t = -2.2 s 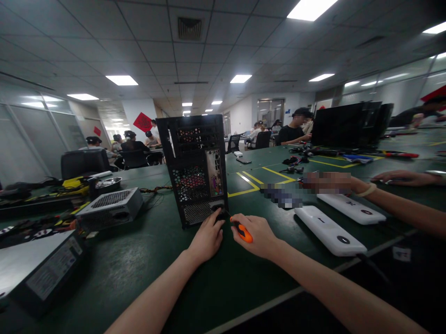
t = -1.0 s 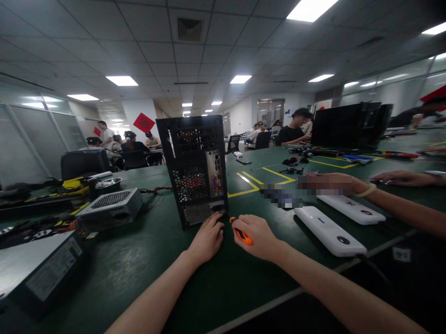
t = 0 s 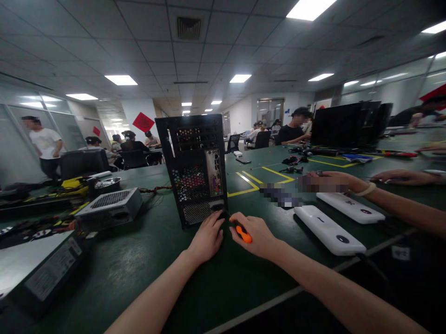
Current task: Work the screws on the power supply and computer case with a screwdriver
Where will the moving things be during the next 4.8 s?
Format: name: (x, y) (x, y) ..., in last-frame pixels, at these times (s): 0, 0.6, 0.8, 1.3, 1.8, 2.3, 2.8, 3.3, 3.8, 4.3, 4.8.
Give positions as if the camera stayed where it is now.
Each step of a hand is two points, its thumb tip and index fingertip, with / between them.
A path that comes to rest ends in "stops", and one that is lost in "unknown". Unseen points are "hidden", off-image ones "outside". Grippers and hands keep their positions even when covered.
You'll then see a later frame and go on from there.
orange and black screwdriver: (240, 230) (239, 229) (240, 227) (239, 226) (241, 222) (241, 224) (239, 218) stops

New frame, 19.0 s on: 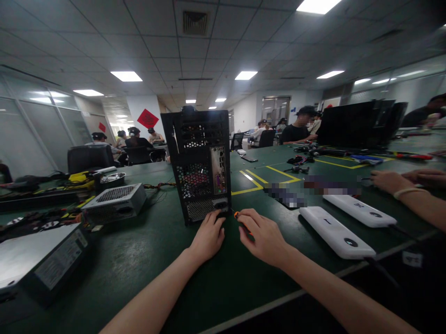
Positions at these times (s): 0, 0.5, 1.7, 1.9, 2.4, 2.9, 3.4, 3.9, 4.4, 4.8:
left hand: (222, 229)/(228, 220) (222, 228)/(228, 219) (179, 201)/(182, 205) (178, 201)/(182, 204) (179, 202)/(182, 204) (215, 219)/(220, 216) (218, 225)/(223, 214) (219, 227)/(223, 215) (220, 229)/(225, 218) (221, 230)/(225, 221)

